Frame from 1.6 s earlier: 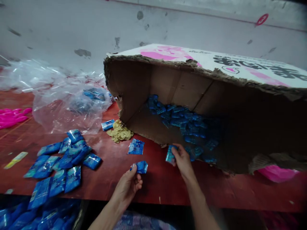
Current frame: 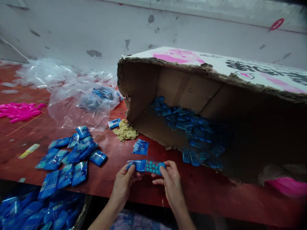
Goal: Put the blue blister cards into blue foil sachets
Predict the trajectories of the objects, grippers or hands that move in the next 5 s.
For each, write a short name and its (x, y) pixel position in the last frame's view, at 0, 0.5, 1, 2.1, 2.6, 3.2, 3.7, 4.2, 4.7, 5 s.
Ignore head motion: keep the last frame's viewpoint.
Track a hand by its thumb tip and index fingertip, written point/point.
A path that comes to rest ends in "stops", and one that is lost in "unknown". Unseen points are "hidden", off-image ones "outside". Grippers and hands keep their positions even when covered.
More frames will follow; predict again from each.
blue foil sachet: (137, 165) (138, 166) (142, 168) hidden (89, 167) stops
blue blister card: (155, 168) (151, 170) (147, 176) hidden hidden hidden hidden hidden hidden hidden
blue foil sachet: (141, 148) (141, 148) (141, 148) (141, 148) (140, 147) (139, 148) (136, 155) (141, 161) (147, 165) (147, 167)
left hand: (136, 165)/(137, 167) (137, 164)/(137, 163) (140, 166)/(144, 161) unknown
right hand: (161, 165)/(164, 166) (154, 170)/(157, 167) (148, 179)/(152, 161) (146, 167)/(143, 158) (146, 150)/(144, 152) (145, 149)/(144, 150) (143, 160)/(141, 157) (144, 159)/(145, 164) (153, 163)/(152, 170) (162, 161)/(159, 161)

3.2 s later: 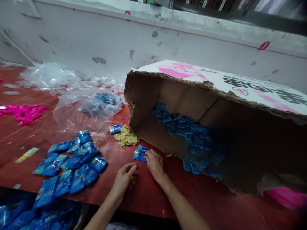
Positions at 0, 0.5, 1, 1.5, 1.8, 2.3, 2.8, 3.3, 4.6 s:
blue foil sachet: (141, 155) (138, 162) (143, 169) (150, 172) (150, 175) (146, 178) (145, 177) (146, 177) (142, 174)
blue blister card: hidden hidden hidden hidden hidden (188, 165) (188, 161) (179, 169) (158, 179)
left hand: (138, 165)/(137, 166) (141, 166)/(140, 168) (146, 170)/(144, 171) (153, 175)/(151, 176) (151, 174)/(148, 178) (148, 173)/(147, 176) (144, 171)/(143, 178) (142, 173)/(143, 177) (139, 170)/(140, 176)
right hand: (146, 156)/(145, 156) (145, 167)/(143, 164) (147, 167)/(147, 171) (155, 170)/(154, 178) (164, 169)/(160, 168) (150, 173)/(150, 179) (181, 161)/(183, 156) (176, 169)/(178, 160) (157, 182)/(155, 174)

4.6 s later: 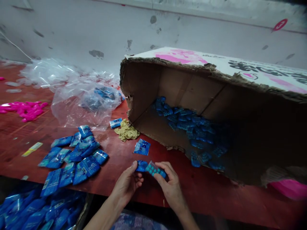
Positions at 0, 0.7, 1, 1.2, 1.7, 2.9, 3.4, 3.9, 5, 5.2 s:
blue foil sachet: (141, 166) (140, 167) (141, 167) (140, 168) (140, 166) (146, 172) (146, 169) hidden (89, 146) (89, 146)
blue blister card: (156, 171) (153, 172) (154, 171) (154, 175) (149, 175) (151, 179) hidden hidden hidden hidden
blue foil sachet: (142, 148) (142, 148) (142, 148) (142, 148) (142, 148) (142, 148) (142, 148) (142, 147) (140, 158) (142, 161)
left hand: (138, 162)/(139, 168) (137, 161)/(139, 167) (138, 161)/(139, 168) (138, 163)/(139, 165) (140, 161)/(139, 164) (147, 170)/(151, 169) (147, 168)/(152, 166) unknown
right hand: (156, 173)/(154, 166) (155, 176)/(149, 170) (155, 176)/(148, 169) (153, 176)/(151, 168) (150, 176)/(147, 167) (153, 181)/(152, 161) (152, 175)/(152, 160) (145, 160)/(142, 150) (147, 165)/(145, 158) (146, 160)/(144, 163)

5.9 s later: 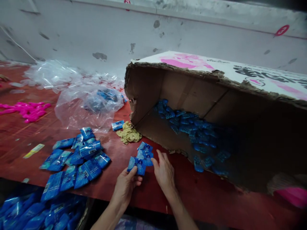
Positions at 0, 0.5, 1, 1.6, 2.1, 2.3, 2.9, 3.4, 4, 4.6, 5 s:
blue foil sachet: (137, 166) (152, 164) (161, 168) (154, 175) (150, 171) (148, 171) (149, 173) (147, 179) (149, 182) (148, 182) (149, 179)
blue blister card: hidden hidden hidden (199, 162) (172, 171) (164, 176) (159, 177) (150, 188) hidden hidden hidden
left hand: (140, 167)/(137, 169) (154, 167)/(150, 166) (164, 170)/(160, 173) (152, 171)/(150, 178) (147, 168)/(147, 175) (147, 168)/(146, 176) (145, 169)/(146, 171) (144, 173)/(150, 169) (148, 180)/(153, 178) stops
right hand: (154, 159)/(156, 150) (155, 164)/(152, 167) (164, 167)/(162, 174) (206, 163)/(202, 156) (174, 171)/(174, 167) (164, 178)/(165, 173) (156, 179)/(158, 174) (152, 188)/(155, 166) (157, 195)/(154, 167) (156, 192)/(154, 166) (157, 189)/(154, 166)

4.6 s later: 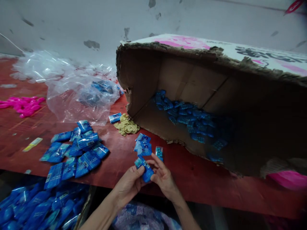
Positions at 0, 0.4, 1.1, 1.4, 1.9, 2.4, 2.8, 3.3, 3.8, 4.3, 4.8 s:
blue foil sachet: (144, 169) (145, 166) (99, 150) (98, 144) (94, 146) (91, 147) (88, 148) stops
blue foil sachet: hidden hidden (142, 147) (142, 147) (142, 147) (142, 147) (137, 146) (142, 147) (140, 153) stops
blue blister card: (159, 153) (159, 153) (169, 151) (173, 152) stops
left hand: (145, 166)/(151, 164) (147, 167)/(152, 165) (104, 154)/(97, 149) (115, 152)/(113, 141) (110, 150)/(109, 143) (101, 153)/(100, 146) (111, 129)/(114, 126) (133, 156)/(134, 154) (142, 151)/(142, 153) (142, 150)/(143, 154) (141, 153)/(139, 158)
right hand: (152, 178)/(151, 155) (154, 176)/(151, 155) (161, 160)/(160, 153) (142, 161)/(142, 146) (121, 135)/(120, 125) (124, 129)/(124, 131) (137, 137)/(138, 141) (145, 149)/(143, 145) (145, 152)/(144, 145) (146, 151)/(145, 156) (156, 152)/(155, 153)

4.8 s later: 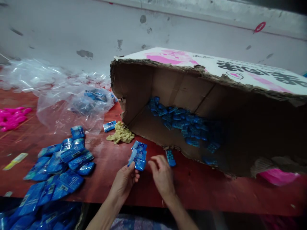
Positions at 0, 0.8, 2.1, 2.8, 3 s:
blue foil sachet: (137, 162) (135, 163) (139, 170) (140, 171) (137, 172)
blue blister card: (170, 158) (148, 171) (143, 180) hidden hidden
left hand: (137, 162)/(136, 168) (136, 164)/(135, 170) (138, 167)/(144, 162) (142, 169)/(147, 170) (135, 168)/(140, 169)
right hand: (153, 160)/(151, 161) (150, 179)/(146, 166) (144, 185)/(149, 158) (145, 177)/(145, 160) (145, 179)/(142, 163)

